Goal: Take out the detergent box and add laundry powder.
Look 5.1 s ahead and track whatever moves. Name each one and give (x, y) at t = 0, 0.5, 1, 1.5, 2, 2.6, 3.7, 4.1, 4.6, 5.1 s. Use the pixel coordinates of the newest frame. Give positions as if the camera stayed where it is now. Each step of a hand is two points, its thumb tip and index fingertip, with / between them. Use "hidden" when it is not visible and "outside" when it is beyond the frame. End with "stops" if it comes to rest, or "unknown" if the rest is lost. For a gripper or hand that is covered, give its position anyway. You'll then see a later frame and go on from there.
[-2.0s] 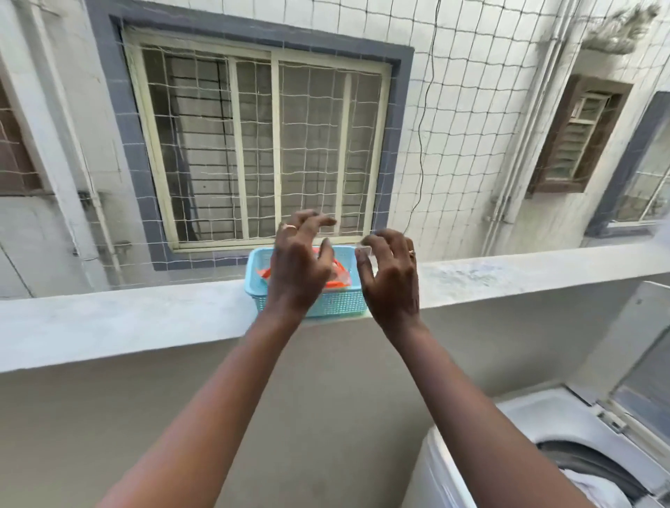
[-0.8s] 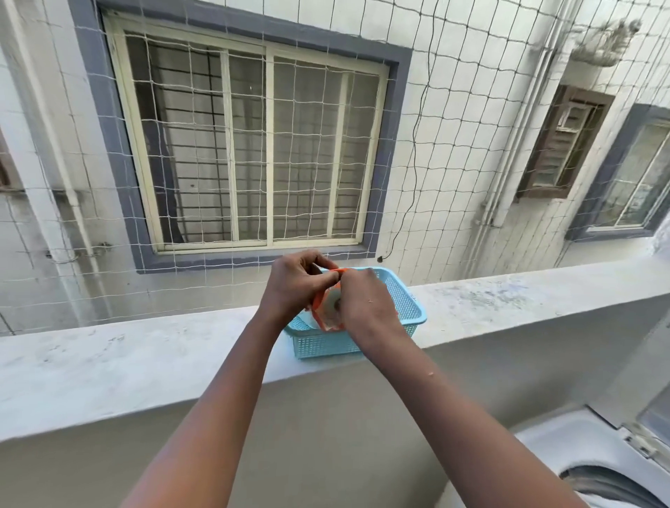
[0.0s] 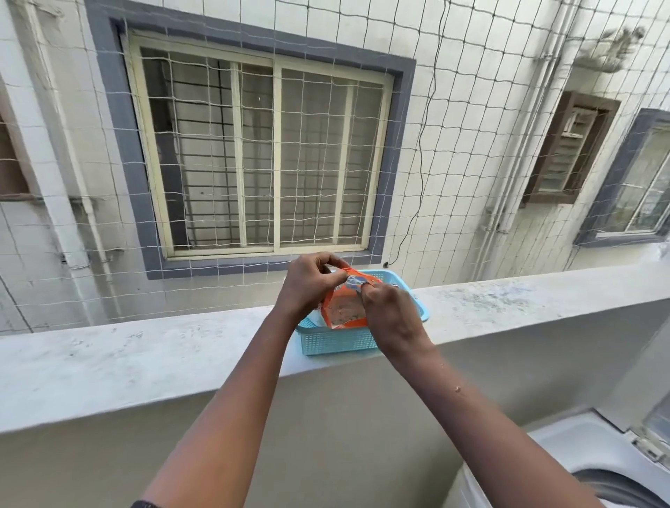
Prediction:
light green measuring scoop: hidden hidden hidden (354, 298) (374, 304) (410, 299) outside outside outside outside
left hand: (348, 272)/(351, 269) (346, 274)/(349, 268) (349, 273)/(353, 270) (349, 266)/(351, 268) (348, 250)/(344, 258) (330, 268)/(364, 265) (646, 446)/outside outside outside outside
right hand: (356, 296)/(357, 292) (364, 289)/(358, 295) (365, 289)/(362, 290) (363, 294)/(362, 295) (404, 308)/(405, 304) (452, 299)/(452, 301) outside outside outside outside

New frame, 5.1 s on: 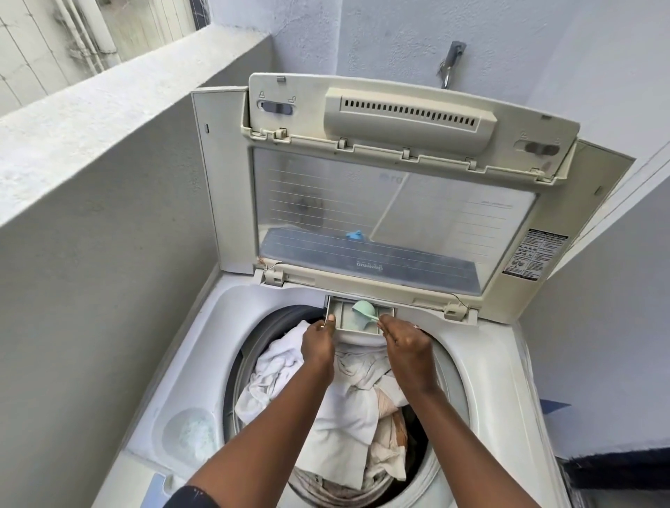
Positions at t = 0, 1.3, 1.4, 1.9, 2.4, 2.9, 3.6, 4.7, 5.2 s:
light green measuring scoop: (368, 313) (382, 318) (380, 324) (222, 418) hidden hidden hidden hidden hidden
left hand: (333, 315)/(332, 325) (311, 317)/(307, 313) (307, 319)/(305, 310) (63, 430)/(88, 406) unknown
right hand: (379, 333)/(381, 321) (401, 333)/(403, 328) (399, 342)/(404, 336) (274, 412)/(282, 422) unknown

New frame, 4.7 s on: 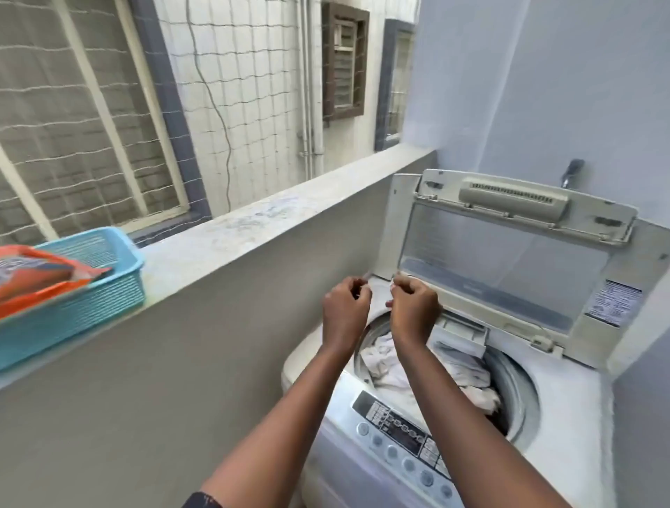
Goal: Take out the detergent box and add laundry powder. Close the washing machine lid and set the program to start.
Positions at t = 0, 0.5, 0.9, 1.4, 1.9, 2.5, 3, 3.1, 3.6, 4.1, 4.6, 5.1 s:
washing machine detergent drawer: (461, 334) (461, 334) (461, 326) (463, 320) (463, 317) (463, 314) (464, 315) (464, 314) (460, 310) stops
washing machine lid with window: (508, 264) (508, 264) (508, 264) (508, 264) (508, 264) (508, 264) (508, 264) (508, 264) (508, 264) (508, 264) (495, 256) (492, 266)
left hand: (364, 285)/(366, 281) (425, 334)/(420, 330) (430, 324)/(435, 333) (436, 317)/(445, 321) (441, 313)/(448, 316) (444, 319)/(448, 318) (447, 321)/(448, 322) (449, 320)/(448, 320) (424, 331)/(426, 327) (444, 269)/(449, 260) (496, 178)/(495, 176) (493, 195)/(478, 198)
right hand: (393, 288)/(387, 280) (459, 353)/(459, 346) (466, 351)/(476, 347) (473, 335)/(478, 335) (475, 332)/(481, 332) (476, 331)/(481, 332) (477, 330)/(477, 336) (477, 329)/(476, 335) (445, 336)/(453, 345) (466, 288)/(470, 292) (527, 182)/(537, 184) (517, 199)/(522, 207)

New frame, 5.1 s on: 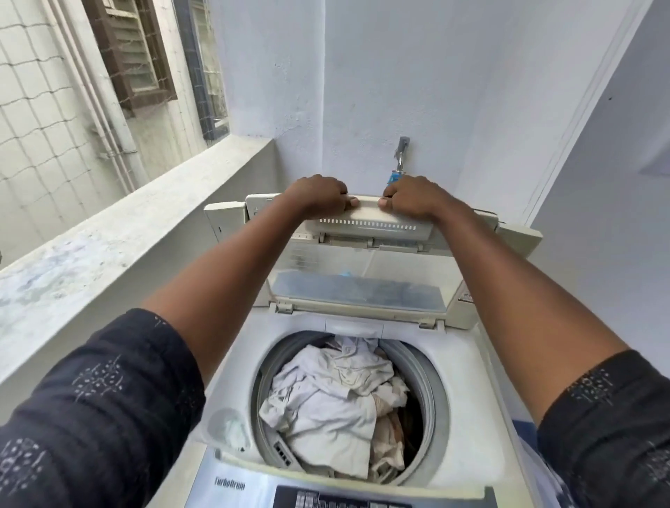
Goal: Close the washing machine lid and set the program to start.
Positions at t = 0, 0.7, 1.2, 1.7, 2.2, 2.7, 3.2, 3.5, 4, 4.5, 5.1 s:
washing machine lid with window: (366, 262) (352, 377) stops
left hand: (355, 195)/(339, 200) (336, 458)/(319, 449) (321, 444)/(319, 442) (321, 454)/(318, 446) (329, 479)/(324, 447) (327, 507)/(322, 453) (316, 499)/(309, 451) (314, 502)/(308, 453) (311, 497)/(310, 456) (308, 496)/(309, 460) (301, 503)/(309, 468)
right hand: (379, 197)/(384, 203) (355, 483)/(363, 469) (361, 461)/(361, 468) (362, 464)/(358, 467) outside outside/(476, 503) outside outside outside outside outside

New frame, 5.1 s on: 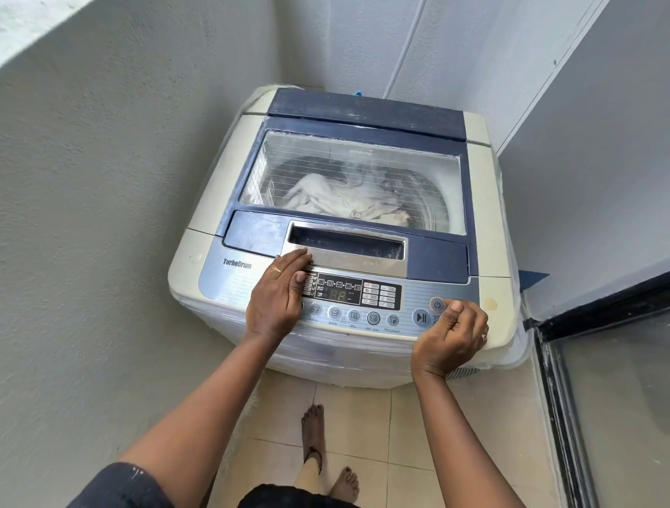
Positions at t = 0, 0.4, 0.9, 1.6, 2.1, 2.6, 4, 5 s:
left hand: (301, 264)/(310, 254) (267, 264)/(278, 249) (316, 331)/(321, 308) (330, 329)/(338, 309) (360, 342)/(359, 316) (361, 345)/(359, 318) (271, 235)/(298, 236) (276, 240)/(310, 246)
right hand: (460, 303)/(444, 304) (440, 306)/(432, 306) (341, 332)/(348, 314) (368, 335)/(374, 311) (425, 322)/(422, 314) (426, 322)/(422, 315) (418, 274)/(399, 270) (413, 271)/(389, 272)

